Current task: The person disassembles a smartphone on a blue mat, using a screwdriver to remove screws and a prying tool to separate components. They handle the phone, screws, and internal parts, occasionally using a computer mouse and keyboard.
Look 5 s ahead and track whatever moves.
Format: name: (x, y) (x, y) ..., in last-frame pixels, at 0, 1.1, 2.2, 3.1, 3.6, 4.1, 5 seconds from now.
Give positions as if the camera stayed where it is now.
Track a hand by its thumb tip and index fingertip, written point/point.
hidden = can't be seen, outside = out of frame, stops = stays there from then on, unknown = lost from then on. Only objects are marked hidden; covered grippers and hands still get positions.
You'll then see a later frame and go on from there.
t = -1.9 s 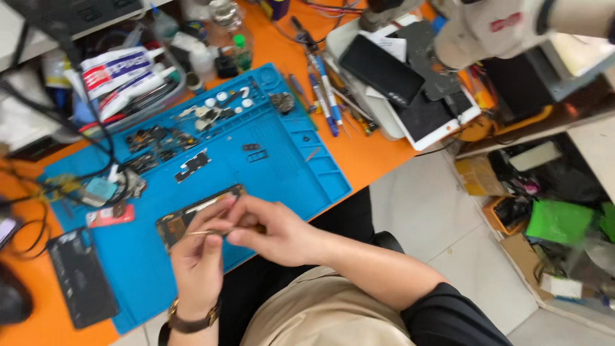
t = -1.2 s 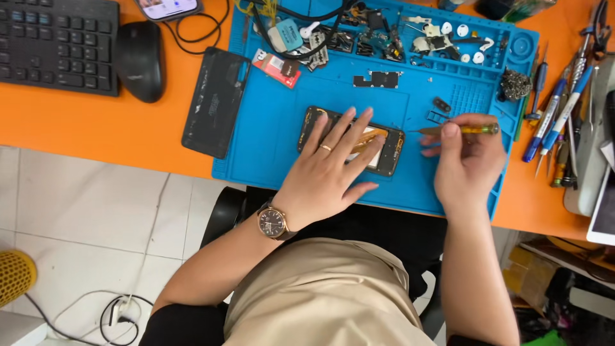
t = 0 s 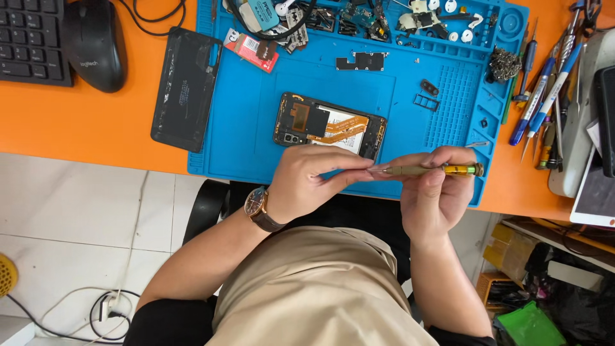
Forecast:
opened black smartphone with orange flex cables: (330, 129) (330, 129) (330, 129) (343, 135) (346, 127) (321, 140) (320, 140)
yellow precision screwdriver: (429, 170) (428, 183) (440, 149) (479, 148) (483, 148) (435, 157) (455, 163)
left hand: (368, 176)/(371, 165) (364, 175)/(371, 175) (356, 167)/(359, 157) (363, 165)/(361, 123) (329, 117)/(324, 82) (323, 154)/(321, 124) (294, 163)/(291, 110)
right hand: (443, 173)/(431, 165) (440, 186)/(433, 179) (447, 147)/(442, 140) (490, 146)/(482, 140) (500, 143)/(489, 140) (434, 152)/(431, 149) (463, 158)/(457, 156)

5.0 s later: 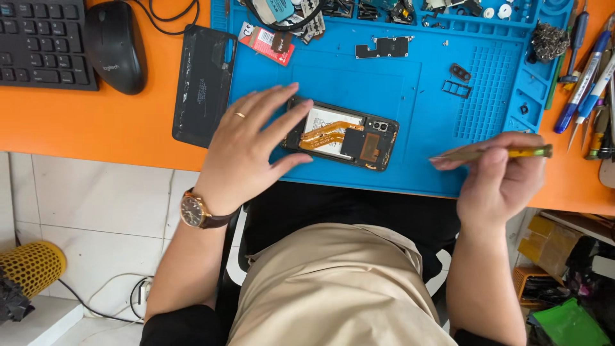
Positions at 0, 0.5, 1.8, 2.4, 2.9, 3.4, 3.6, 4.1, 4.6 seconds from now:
opened black smartphone with orange flex cables: (340, 134) (378, 153) stops
yellow precision screwdriver: (490, 155) (512, 148) (489, 189) (533, 155) (532, 156) (529, 155) (528, 154) (527, 156) (520, 157)
left hand: (314, 157)/(309, 103) (341, 173)/(343, 114) (392, 164)/(397, 161) (410, 84)/(402, 84) (413, 86)/(407, 81) (411, 51)/(412, 56) (405, 52)/(412, 57) (412, 71)/(408, 71) outside
right hand: (499, 149)/(492, 146) (527, 141)/(517, 132) (497, 192)/(489, 182) (546, 151)/(526, 149) (544, 150)/(526, 149) (541, 150)/(524, 147) (540, 148)/(524, 148) (541, 149)/(523, 148) (532, 151)/(523, 149)

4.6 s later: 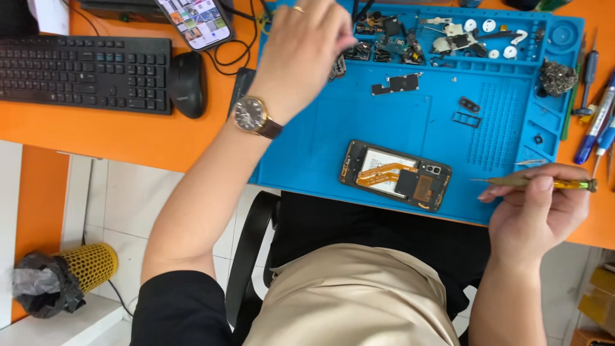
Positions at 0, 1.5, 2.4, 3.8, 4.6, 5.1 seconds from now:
yellow precision screwdriver: (534, 183) (541, 191) (470, 172) (436, 139) (445, 164) (416, 161)
left hand: (350, 34)/(336, 36) (429, 129)/(437, 111) (393, 196)/(409, 147) (390, 183)/(397, 151) (374, 178)/(370, 177) (374, 200)/(371, 199)
right hand: (544, 176)/(538, 176) (547, 188)/(531, 184) (459, 165)/(463, 164) (422, 151)/(430, 122) (432, 161)/(432, 162) (423, 167)/(432, 167)

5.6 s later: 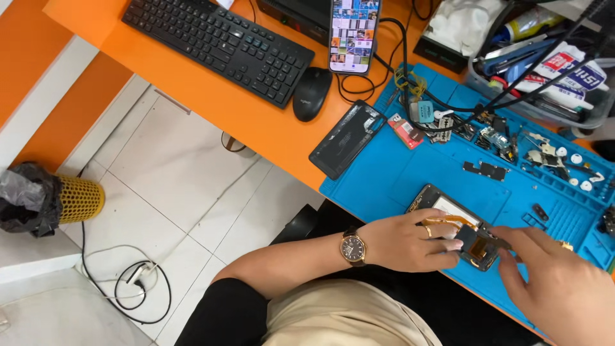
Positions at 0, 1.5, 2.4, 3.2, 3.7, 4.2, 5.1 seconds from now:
yellow precision screwdriver: (506, 248) (570, 279) (550, 293) (543, 281) (538, 284) stops
left hand: (452, 256)/(448, 256) (491, 238)/(496, 225) (424, 116)/(422, 114) unknown
right hand: (503, 255)/(495, 230) (559, 279)/(561, 274) (546, 285)/(552, 286) (537, 269)/(543, 274) (532, 271)/(536, 275) stops

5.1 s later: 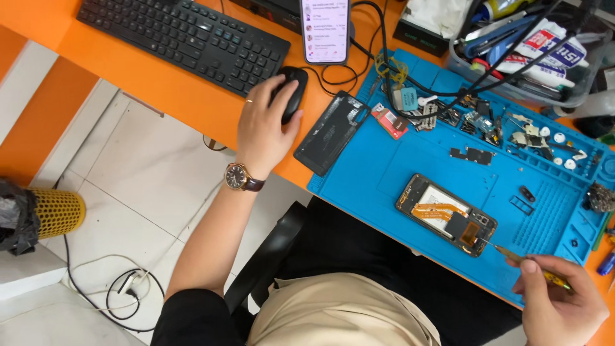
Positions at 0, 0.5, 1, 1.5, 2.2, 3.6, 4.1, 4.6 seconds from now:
yellow precision screwdriver: (531, 266) (533, 265) (531, 263) (529, 263) (524, 259) (544, 198) (542, 205) (534, 228)
left hand: (299, 109)/(296, 83) (304, 120)/(305, 100) (303, 118)/(305, 92) (309, 117)/(313, 85) (339, 128)/(345, 95) (448, 235)/(466, 202) (448, 238)/(458, 220) (450, 264)/(457, 228)
right hand: (528, 256)/(531, 260) (528, 251)/(530, 257) (527, 251)/(529, 256) (526, 250)/(528, 256) (523, 250)/(528, 250) (538, 192)/(541, 193) (536, 200)/(539, 198) (542, 222)/(534, 222)

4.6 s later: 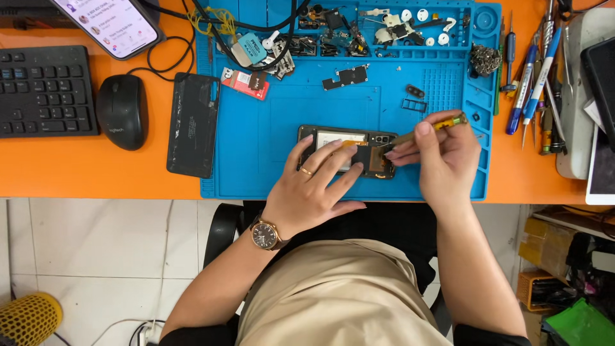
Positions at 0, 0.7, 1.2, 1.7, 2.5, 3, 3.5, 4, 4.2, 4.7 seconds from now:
yellow precision screwdriver: (424, 132) (412, 131) (411, 134) (393, 152) (408, 151) (419, 151) (417, 104) (411, 159) (401, 171) (400, 173)
left hand: (368, 204)/(359, 167) (367, 205)/(362, 167) (356, 222)/(334, 212) (364, 194)/(364, 160) (367, 193)/(362, 165) (370, 195)/(372, 164) (363, 192)/(362, 160) (354, 184)/(344, 168) (347, 182)/(343, 171) (345, 184)/(343, 174)
right hand: (426, 124)/(423, 125) (408, 126)/(407, 128) (407, 128)/(407, 128) (381, 155)/(378, 146) (384, 150)/(384, 163) (408, 148)/(416, 143) (409, 101)/(406, 100) (410, 155)/(408, 150) (398, 171)/(399, 162) (396, 172)/(399, 164)

